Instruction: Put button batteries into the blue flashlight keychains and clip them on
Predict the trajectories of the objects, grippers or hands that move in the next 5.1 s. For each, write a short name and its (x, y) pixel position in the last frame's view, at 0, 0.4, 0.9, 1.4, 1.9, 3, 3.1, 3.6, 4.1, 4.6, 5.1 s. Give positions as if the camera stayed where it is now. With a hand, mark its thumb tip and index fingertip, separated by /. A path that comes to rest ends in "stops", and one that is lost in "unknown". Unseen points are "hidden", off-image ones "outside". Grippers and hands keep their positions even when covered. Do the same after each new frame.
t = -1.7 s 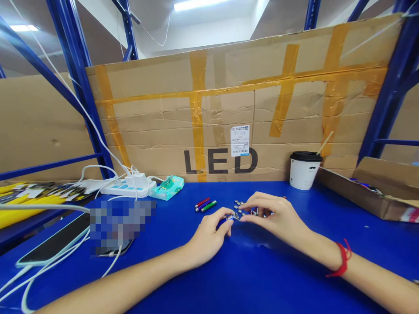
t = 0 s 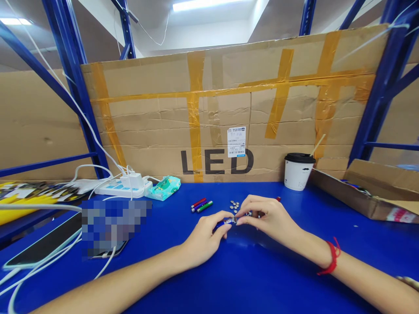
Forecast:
blue mini flashlight: (228, 222) (228, 222) (225, 229) (229, 230) (228, 227) (222, 227) (222, 228) (232, 236) (231, 234) (229, 231) (228, 229)
silver button battery: (236, 221) (236, 221) (238, 226) (237, 229) (236, 226) (233, 220) (234, 222) (241, 235) hidden hidden hidden
left hand: (231, 223)/(238, 222) (231, 224)/(237, 224) (233, 229)/(231, 233) (231, 232)/(229, 235) (229, 229)/(230, 233) (234, 225)/(232, 227) (234, 226)/(233, 229) (235, 238)/(236, 241) (231, 237)/(232, 241) (232, 234)/(235, 237) (233, 231)/(235, 232)
right hand: (236, 220)/(237, 219) (236, 221)/(237, 220) (238, 224)/(240, 227) (236, 228)/(237, 229) (233, 225)/(237, 228) (234, 219)/(237, 221) (235, 221)/(238, 223) (239, 236)/(243, 242) (236, 234)/(243, 250) (234, 229)/(246, 248) (235, 229)/(242, 242)

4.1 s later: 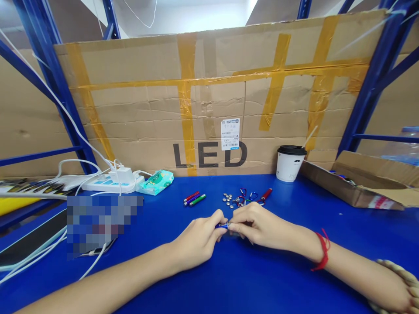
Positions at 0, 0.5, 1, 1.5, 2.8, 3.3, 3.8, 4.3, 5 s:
blue mini flashlight: (222, 226) (220, 224) (220, 221) (219, 216) (219, 221) (215, 215) (212, 212) (210, 211) (212, 216)
left hand: (223, 229)/(224, 233) (224, 226)/(226, 230) (225, 223)/(226, 224) (222, 217)/(226, 215) (224, 223)/(228, 224) (221, 214)/(224, 213) (220, 210)/(224, 206) (219, 208)/(222, 212) (223, 215)/(221, 215)
right hand: (227, 226)/(234, 242) (225, 221)/(237, 239) (226, 222)/(234, 233) (226, 215)/(234, 222) (223, 220)/(230, 235) (225, 209)/(226, 206) (236, 186)/(234, 189) (257, 193)/(250, 188) (252, 199)/(247, 193)

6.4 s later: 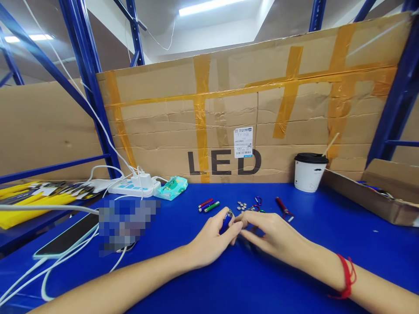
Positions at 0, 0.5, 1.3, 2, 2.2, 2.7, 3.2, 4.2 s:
blue carabiner clip with end cap: (249, 222) (241, 230) (240, 227) (241, 231) (241, 232) (242, 230) (241, 224) (241, 207)
left hand: (243, 222)/(233, 230) (240, 218)/(230, 225) (235, 215)/(229, 220) (235, 218)/(229, 224) (236, 218)/(229, 226) (236, 218)/(228, 229) (237, 217)/(231, 227) (239, 221)/(237, 225)
right hand: (242, 229)/(237, 231) (243, 234)/(236, 231) (240, 234)/(233, 216) (241, 233)/(237, 232) (240, 235)/(238, 235) (241, 232)/(240, 236) (240, 225)/(241, 232) (245, 211)/(238, 212)

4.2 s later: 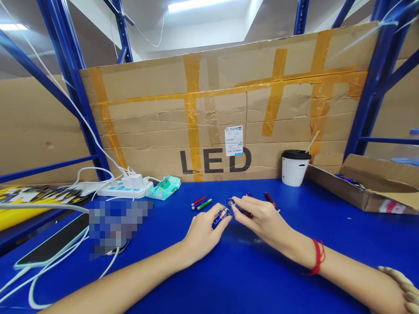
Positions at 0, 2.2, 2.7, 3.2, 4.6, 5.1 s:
blue mini flashlight: (220, 217) (209, 214) hidden hidden (224, 223) (210, 210)
blue carabiner clip with end cap: (231, 203) hidden (277, 208) stops
left hand: (230, 216)/(228, 220) (216, 215)/(222, 211) (202, 202)/(206, 199) (202, 207)/(206, 202) (234, 225)/(237, 211) (223, 202)/(223, 219)

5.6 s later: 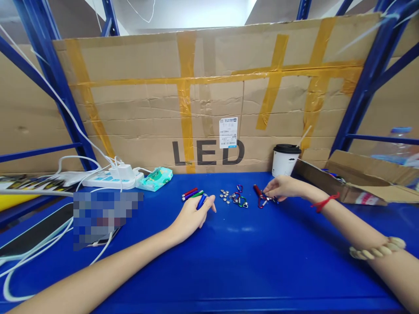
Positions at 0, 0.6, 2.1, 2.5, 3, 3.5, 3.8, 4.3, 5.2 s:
blue mini flashlight: (202, 201) (201, 201) (206, 205) (205, 206) (206, 207) (209, 213) (206, 208) stops
blue carabiner clip with end cap: (267, 198) (263, 199) (220, 198) (223, 201) (222, 209) (224, 220) (218, 216) (220, 210) (222, 206)
left hand: (215, 194)/(215, 212) (215, 194)/(216, 209) (220, 203)/(218, 208) (220, 204)/(220, 207) (220, 201)/(216, 215) (224, 210)/(217, 228) (220, 203)/(216, 218) (220, 202)/(217, 213) (218, 201)/(217, 210)
right hand: (266, 197)/(265, 195) (255, 181)/(250, 175) (226, 194)/(223, 205) (226, 193)/(222, 204) (221, 201)/(219, 204) (220, 207)/(215, 209) (219, 207)/(211, 213) (217, 216)/(209, 208) (221, 212)/(219, 213)

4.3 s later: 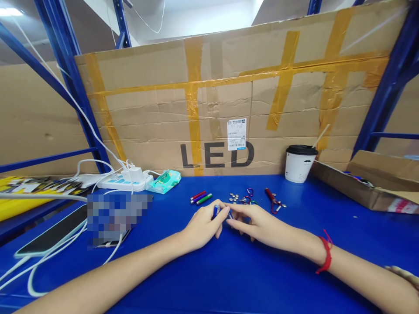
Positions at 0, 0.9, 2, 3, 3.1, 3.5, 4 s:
blue carabiner clip with end cap: (230, 215) (232, 210) (235, 205) (228, 205) (227, 205) (227, 200) (237, 185)
left hand: (230, 207)/(227, 217) (228, 205)/(227, 214) (230, 207)/(229, 213) (234, 211)/(236, 211) (234, 211)/(236, 210) (230, 207)/(230, 210) (230, 209)/(231, 213)
right hand: (227, 220)/(218, 212) (231, 216)/(229, 218) (236, 209)/(228, 207) (234, 208)/(223, 204) (233, 208)/(223, 205) (233, 205)/(224, 202) (240, 193)/(232, 187)

